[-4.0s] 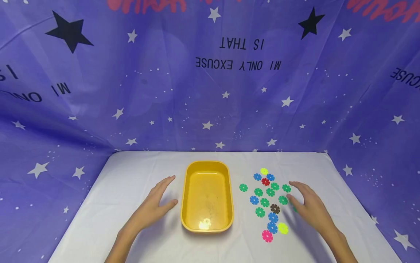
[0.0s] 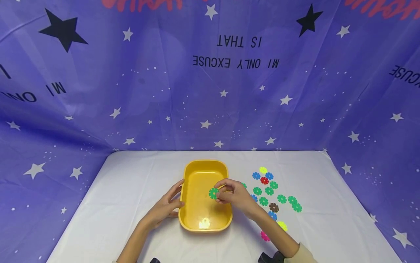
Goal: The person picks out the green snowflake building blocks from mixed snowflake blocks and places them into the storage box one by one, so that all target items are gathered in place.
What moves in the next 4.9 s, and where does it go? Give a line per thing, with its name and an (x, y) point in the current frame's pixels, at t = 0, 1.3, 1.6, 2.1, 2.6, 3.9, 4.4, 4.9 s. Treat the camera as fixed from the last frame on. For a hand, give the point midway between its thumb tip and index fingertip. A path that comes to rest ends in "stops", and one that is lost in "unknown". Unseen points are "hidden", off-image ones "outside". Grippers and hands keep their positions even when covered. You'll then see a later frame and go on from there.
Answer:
green snowflake block: (214, 194) (191, 215) stops
right hand: (214, 193) (191, 216) (191, 216) (191, 216) (193, 212) (295, 201) (302, 208) (299, 208)

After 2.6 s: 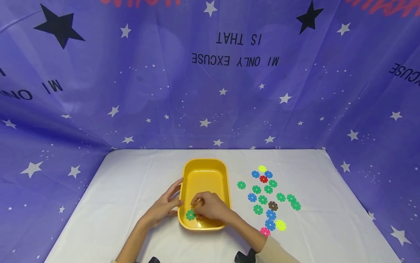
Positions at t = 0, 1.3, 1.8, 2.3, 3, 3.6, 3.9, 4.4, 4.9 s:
green snowflake block: (296, 205) (296, 205) (296, 205) (296, 204) (295, 204) (257, 195) (233, 194) (203, 198) (195, 200)
right hand: (192, 211) (294, 200) (301, 206) (298, 207) (296, 206) (257, 192) (232, 193) (202, 196) (194, 199)

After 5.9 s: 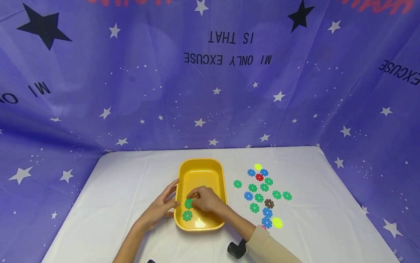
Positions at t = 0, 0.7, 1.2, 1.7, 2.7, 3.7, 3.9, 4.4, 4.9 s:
green snowflake block: (287, 196) (287, 196) (287, 196) (287, 196) (287, 196) (288, 195) (290, 195) (277, 187) (245, 185)
right hand: (189, 203) (189, 203) (201, 192) (245, 187) (288, 195) (287, 197) (288, 196) (278, 186) (244, 184)

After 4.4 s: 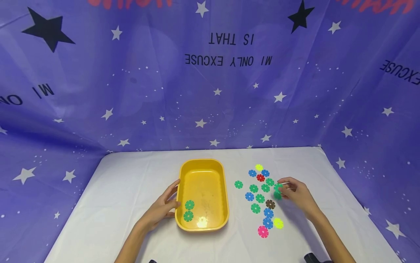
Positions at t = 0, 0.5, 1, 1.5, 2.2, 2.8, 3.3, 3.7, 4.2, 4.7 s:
green snowflake block: (278, 188) (246, 186) (220, 188) (199, 189) (193, 195) stops
right hand: (279, 186) (245, 184) (219, 186) (198, 187) (190, 193) (190, 195) (190, 195) (190, 193) (203, 180) (248, 176)

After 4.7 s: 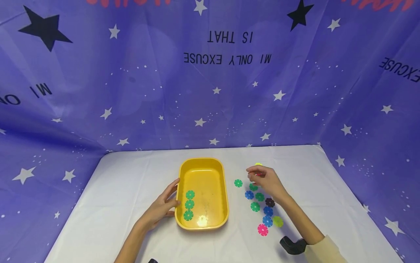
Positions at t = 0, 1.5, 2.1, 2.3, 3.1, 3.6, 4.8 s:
green snowflake block: hidden (278, 193) (276, 193) (270, 189) (232, 177) (211, 176) (195, 180)
right hand: (247, 174) (278, 195) (275, 192) (271, 188) (231, 175) (210, 175) (193, 179)

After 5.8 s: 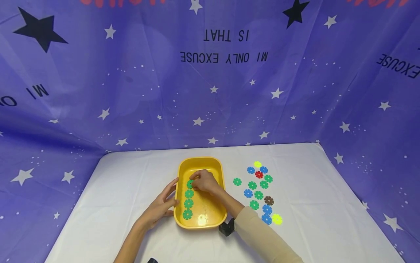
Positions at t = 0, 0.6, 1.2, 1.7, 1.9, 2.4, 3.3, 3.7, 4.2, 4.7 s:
green snowflake block: (237, 182) (237, 182) (237, 182) (237, 182) (237, 182) (237, 182) (237, 181) (232, 180) (226, 169) (207, 170)
right hand: (189, 184) (189, 184) (191, 180) (223, 169) (234, 175) (239, 183) (237, 183) (232, 179) (226, 168) (207, 169)

